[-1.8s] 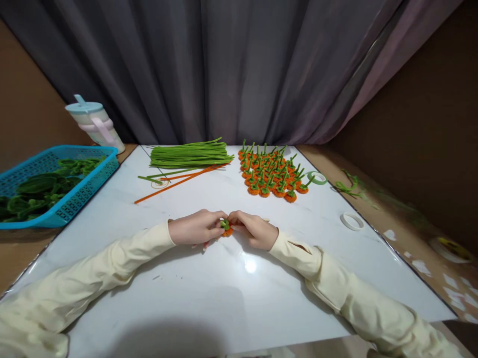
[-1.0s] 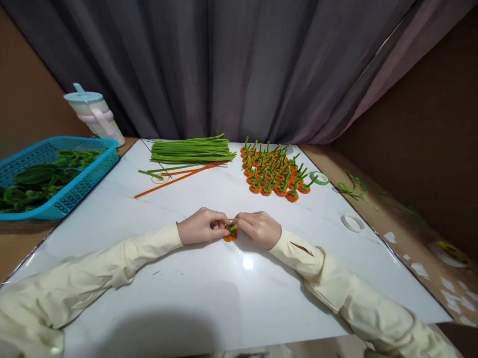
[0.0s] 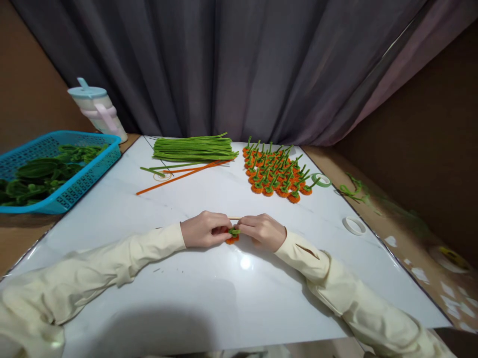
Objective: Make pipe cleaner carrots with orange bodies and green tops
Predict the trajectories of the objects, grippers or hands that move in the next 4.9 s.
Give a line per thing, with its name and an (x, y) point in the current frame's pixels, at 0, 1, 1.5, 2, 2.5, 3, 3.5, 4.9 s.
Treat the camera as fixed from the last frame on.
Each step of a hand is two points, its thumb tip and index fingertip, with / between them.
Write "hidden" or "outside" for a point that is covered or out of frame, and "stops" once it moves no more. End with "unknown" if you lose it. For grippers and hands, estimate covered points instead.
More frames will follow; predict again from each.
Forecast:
orange and green pipe cleaner carrot: (233, 235) (232, 237) (233, 237) (234, 233) (234, 229) (233, 231) (234, 225) (234, 226)
left hand: (231, 235)/(229, 236) (229, 235)/(229, 238) (230, 236)/(229, 238) (231, 235)/(231, 235) (233, 234)/(225, 232) (235, 220)/(235, 222) (237, 219)/(242, 217) (238, 219)/(234, 218)
right hand: (246, 229)/(237, 234) (239, 231)/(237, 237) (246, 230)/(237, 237) (242, 227)/(235, 231) (239, 223)/(241, 230) (238, 223)/(242, 230) (239, 220)/(238, 222) (240, 223)/(237, 222)

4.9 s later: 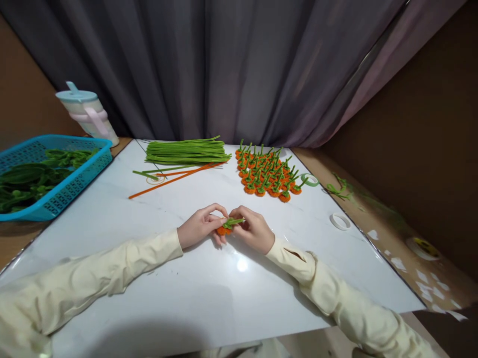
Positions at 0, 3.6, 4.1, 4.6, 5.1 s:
orange and green pipe cleaner carrot: (227, 226) (213, 213) (203, 224) (205, 236) (208, 241)
thin wooden stick: (244, 219) (244, 219) (230, 225) (243, 216) (236, 238)
left hand: (231, 219)/(227, 217) (211, 212)/(219, 209) (204, 232)/(208, 219) (205, 239)/(208, 232) (205, 242)/(210, 239)

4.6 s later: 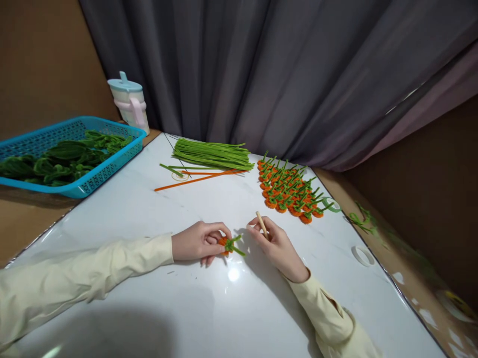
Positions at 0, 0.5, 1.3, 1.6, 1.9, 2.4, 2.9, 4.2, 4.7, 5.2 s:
orange and green pipe cleaner carrot: (229, 245) (232, 251) (236, 238) (234, 239) (235, 237) (237, 240) (235, 235) (232, 237) (223, 222) (224, 221)
thin wooden stick: (265, 231) (259, 253) (259, 245) (257, 241) (258, 241) (258, 239) (264, 250) hidden hidden hidden
left hand: (229, 248)/(231, 242) (228, 251)/(232, 249) (237, 242)/(241, 233) (237, 242)/(236, 235) (238, 241)/(234, 235) (236, 240)/(231, 238) (239, 243)/(233, 231) (237, 241)/(233, 236) (229, 228)/(226, 225) (227, 225)/(225, 222)
right hand: (250, 228)/(250, 230) (239, 240)/(242, 252) (244, 237)/(242, 244) (242, 235)/(244, 248) (243, 234)/(243, 247) (243, 234)/(244, 248) (246, 229)/(243, 243) (260, 246)/(243, 233) (242, 232)/(227, 222) (232, 231)/(222, 228)

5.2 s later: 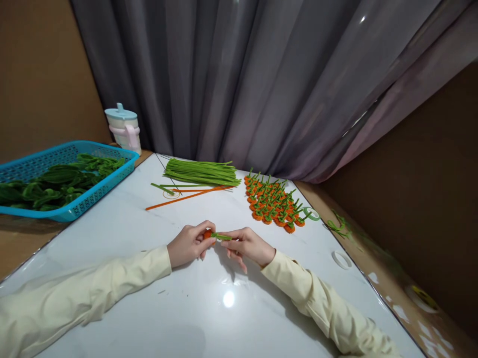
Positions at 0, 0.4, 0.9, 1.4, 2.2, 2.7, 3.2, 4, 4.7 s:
thin wooden stick: hidden hidden (226, 243) hidden hidden hidden (247, 268) (232, 235) (233, 237)
left hand: (216, 239)/(214, 236) (216, 237)/(214, 235) (218, 232)/(213, 229) (218, 236)/(215, 233) (215, 239)/(215, 237) (215, 240)/(216, 237) (214, 240)/(216, 237) (218, 227)/(215, 226) (221, 240)/(222, 238)
right hand: (221, 245)/(212, 243) (221, 240)/(215, 247) (222, 237)/(218, 242) (225, 245)/(219, 244) (225, 246)/(215, 242) (225, 243)/(221, 248) (219, 242)/(220, 248) (224, 235)/(224, 235) (218, 248)/(223, 247)

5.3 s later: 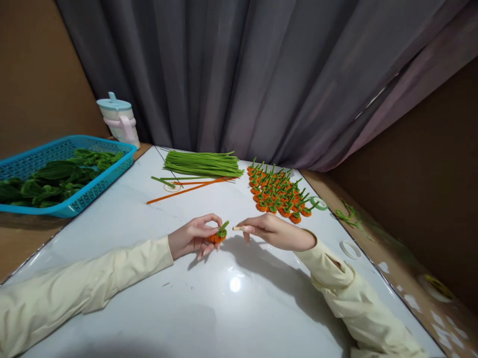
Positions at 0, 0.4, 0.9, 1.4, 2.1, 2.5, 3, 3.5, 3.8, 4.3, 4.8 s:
orange and green pipe cleaner carrot: (219, 234) (219, 230) (220, 231) (221, 232) (224, 234) (222, 232) (214, 223) (219, 234) (221, 235) (222, 238) (221, 239)
thin wooden stick: (243, 229) (241, 242) hidden hidden hidden hidden hidden (253, 225) stops
left hand: (221, 230)/(220, 227) (220, 227)/(216, 226) (218, 234)/(221, 231) (217, 235)/(222, 232) (217, 236)/(225, 233) (217, 233)/(222, 230) (218, 221)/(215, 219) (222, 227)/(219, 226) (223, 227)/(222, 227) (218, 240)/(222, 236) (215, 244)/(223, 241)
right hand: (241, 229)/(239, 237) (230, 237)/(227, 239) (230, 236)/(221, 243) (230, 239)/(218, 231) (237, 243)/(217, 231) (226, 234)/(216, 230) (232, 226)/(226, 216) (227, 236)/(226, 230) (226, 240)/(228, 235) (226, 239)/(226, 239) (224, 243)/(226, 242)

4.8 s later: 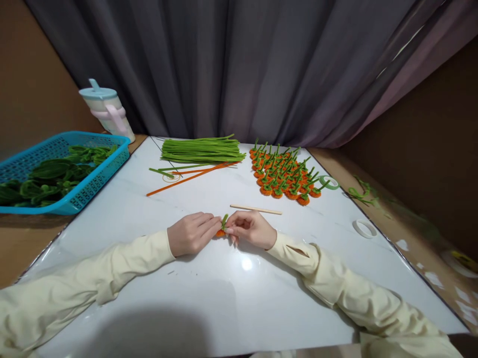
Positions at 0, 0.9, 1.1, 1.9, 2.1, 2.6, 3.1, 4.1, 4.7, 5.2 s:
left hand: (216, 232)/(225, 228) (223, 218)/(227, 219) (223, 223)/(226, 219) (224, 233)/(224, 227) (225, 236)/(223, 228) (225, 237)/(224, 231) (224, 234)/(224, 227) (223, 232)/(222, 221) (221, 233)/(228, 225) (219, 232)/(222, 224)
right hand: (225, 230)/(228, 229) (230, 227)/(225, 228) (228, 227)/(225, 224) (228, 233)/(223, 230) (231, 233)/(223, 232) (237, 236)/(226, 234) (239, 229)/(228, 230) (240, 232)/(227, 231) (231, 233)/(228, 225) (229, 233)/(224, 229)

